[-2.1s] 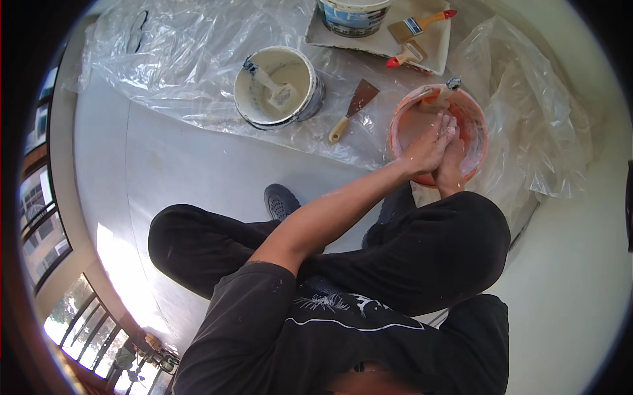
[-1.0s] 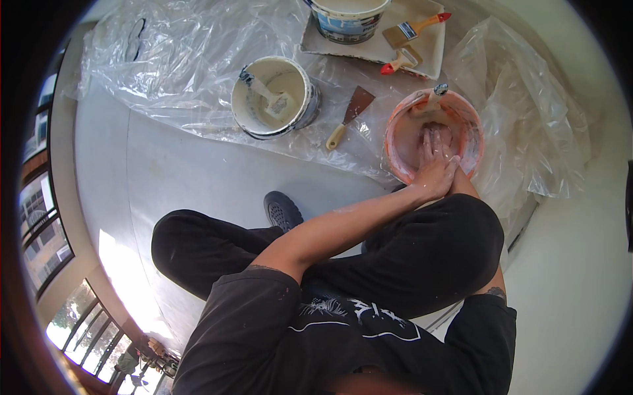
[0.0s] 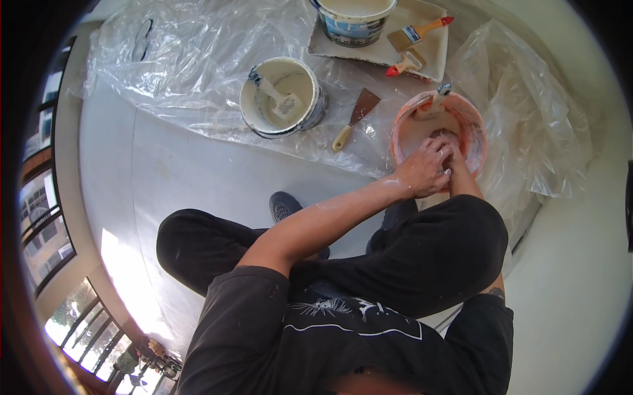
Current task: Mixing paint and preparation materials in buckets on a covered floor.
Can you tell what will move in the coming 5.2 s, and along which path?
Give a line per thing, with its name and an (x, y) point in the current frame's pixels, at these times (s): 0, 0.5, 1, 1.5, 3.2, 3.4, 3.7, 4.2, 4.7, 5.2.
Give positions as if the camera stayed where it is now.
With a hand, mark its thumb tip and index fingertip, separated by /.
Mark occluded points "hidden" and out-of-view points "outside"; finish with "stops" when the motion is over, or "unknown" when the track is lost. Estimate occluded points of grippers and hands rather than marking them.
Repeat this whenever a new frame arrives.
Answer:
left hand: (446, 175)/(449, 154) (444, 176)/(447, 150) (448, 148)/(444, 141) (449, 150)/(430, 127) (441, 141)/(432, 139) (440, 133)/(433, 133) (439, 132)/(431, 135) (440, 137)/(423, 131) (434, 134)/(426, 134) (449, 157)/(438, 143)
right hand: (429, 140)/(430, 133) (428, 136)/(429, 130) (433, 140)/(421, 134) (431, 141)/(418, 134) (405, 150)/(411, 138) (429, 145)/(424, 131) (432, 132)/(420, 123) (403, 145)/(397, 141) (408, 154)/(409, 135) (415, 160)/(417, 146)

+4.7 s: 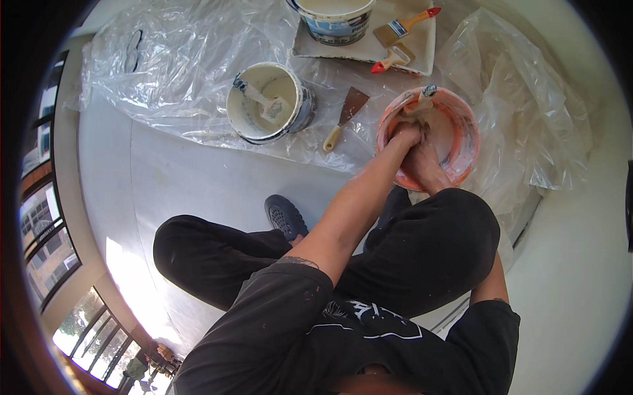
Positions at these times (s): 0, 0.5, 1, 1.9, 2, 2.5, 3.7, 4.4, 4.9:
left hand: (428, 129)/(420, 129) (443, 152)/(432, 138) (426, 132)/(418, 133) (430, 142)/(422, 137) (431, 150)/(431, 137) (421, 154)/(417, 147) (437, 141)/(441, 137) (435, 140)/(440, 137) (433, 148)/(439, 146)
right hand: (401, 151)/(401, 131) (410, 156)/(411, 142) (399, 154)/(402, 141) (411, 162)/(414, 155) (417, 157)/(418, 154) (413, 137)/(415, 134) (368, 157)/(356, 159) (367, 176)/(346, 153) (362, 163)/(351, 162)

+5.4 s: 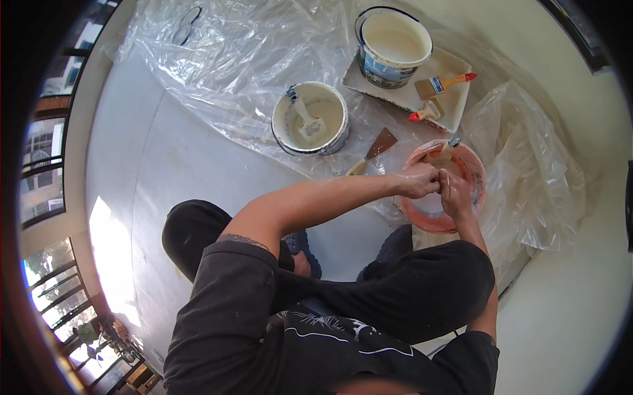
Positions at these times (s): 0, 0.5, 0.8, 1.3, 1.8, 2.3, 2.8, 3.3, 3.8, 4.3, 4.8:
white paint bucket with dark worn sides: (310, 118) (310, 118) (310, 118) (331, 122) (311, 128) stops
wide paint-covered white brush: (306, 118) (306, 118) (306, 118) (306, 118) (306, 118) (306, 118) (306, 118) (302, 131) (286, 116) (292, 108) (294, 110)
putty knife with cream handle: (371, 153) (371, 153) (371, 153) (371, 153) (371, 153) (371, 153) (374, 154) (362, 155) (332, 104) (318, 113) (322, 122)
left hand: (435, 188)/(435, 190) (245, 155)/(252, 158) (257, 115)/(263, 111) (300, 120)/(294, 110) (284, 136)/(287, 129) (278, 119)/(277, 119) (291, 113)/(305, 99) (292, 126)/(293, 111) (285, 110)/(282, 98) (291, 103)/(290, 88) (292, 104)/(290, 92)
right hand: (438, 176)/(436, 177) (449, 193)/(448, 180) (446, 191)/(446, 178) (416, 170)/(415, 160) (393, 161)/(391, 152) (393, 143)/(398, 145) (357, 180)/(356, 176) (367, 167)/(366, 163) (335, 100)/(348, 92) (313, 119)/(319, 118) (320, 126)/(325, 122)

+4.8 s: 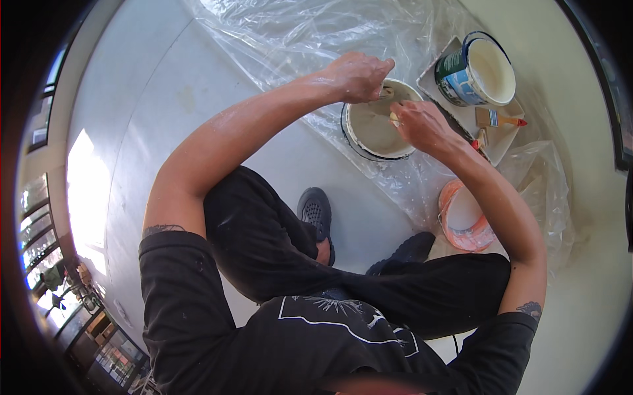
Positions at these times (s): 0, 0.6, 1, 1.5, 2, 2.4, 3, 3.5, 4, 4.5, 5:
wide paint-covered white brush: (382, 97) (380, 99) (389, 96) (373, 101) (376, 103) (387, 115) (374, 120) (377, 123) (391, 121) (392, 127) (392, 138)
putty knife with cream handle: (393, 116) (383, 115) (372, 137) (387, 113) (387, 120) (395, 124) (381, 120) (369, 123) (391, 120) (381, 122) (406, 111)
left hand: (377, 88)/(377, 74) (380, 86)/(381, 70) (382, 87)/(385, 73) (370, 84)/(371, 78) (359, 83)/(355, 74) (351, 108)/(328, 99) (337, 114)/(317, 115) (337, 115)/(325, 120) (340, 108)/(318, 114) (336, 108)/(324, 114) (329, 127)/(347, 114)
right hand: (395, 121)/(399, 119) (385, 118)/(392, 117) (377, 139)/(375, 137) (405, 127)/(391, 117) (399, 127)/(396, 120) (403, 119)/(410, 118) (389, 122)/(393, 119) (374, 123)/(381, 129) (400, 118)/(403, 118) (391, 127)/(390, 126) (416, 112)/(419, 107)

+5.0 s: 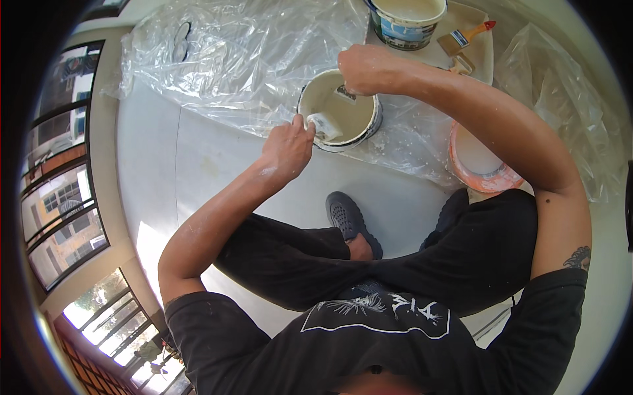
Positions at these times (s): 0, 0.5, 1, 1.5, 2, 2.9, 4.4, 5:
wide paint-covered white brush: (318, 125) (315, 123) (314, 124) (304, 117) (290, 117) (249, 98) (259, 98) (260, 96)
putty knife with cream handle: (346, 90) (334, 119) (337, 120) (344, 120) (351, 119) (357, 121) (346, 115) (338, 119)
left hand: (296, 140)/(309, 121) (290, 147)/(305, 125) (294, 142)/(305, 122) (292, 119)/(286, 118) (271, 114)/(268, 115) (228, 101)/(226, 107) (238, 99)/(234, 105) (238, 98)/(234, 104)
right hand: (354, 85)/(358, 78) (339, 118)/(347, 115) (344, 115)/(350, 111) (347, 99)/(345, 96) (361, 116)/(356, 118) (364, 116)/(364, 114) (347, 113)/(352, 107) (341, 121)/(346, 117)

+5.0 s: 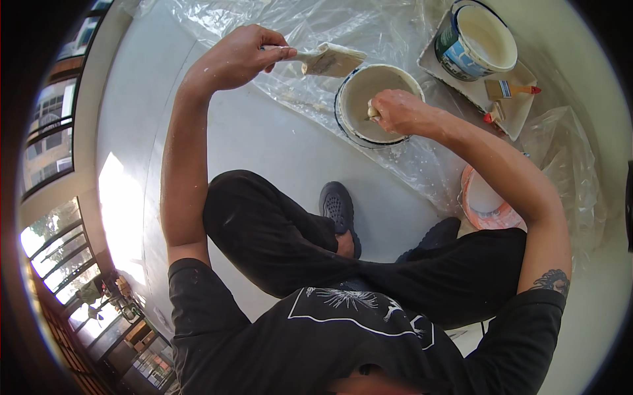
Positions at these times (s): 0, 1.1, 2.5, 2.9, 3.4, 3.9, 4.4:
putty knife with cream handle: (372, 114) (374, 118) (380, 89) (377, 97) (373, 92) (368, 110) hidden
right hand: (376, 116)/(381, 114) (378, 121)/(383, 117) (386, 89)/(383, 87) (387, 111)/(388, 107) (376, 92)/(374, 84) (373, 104)/(376, 101) (380, 106)/(388, 109)

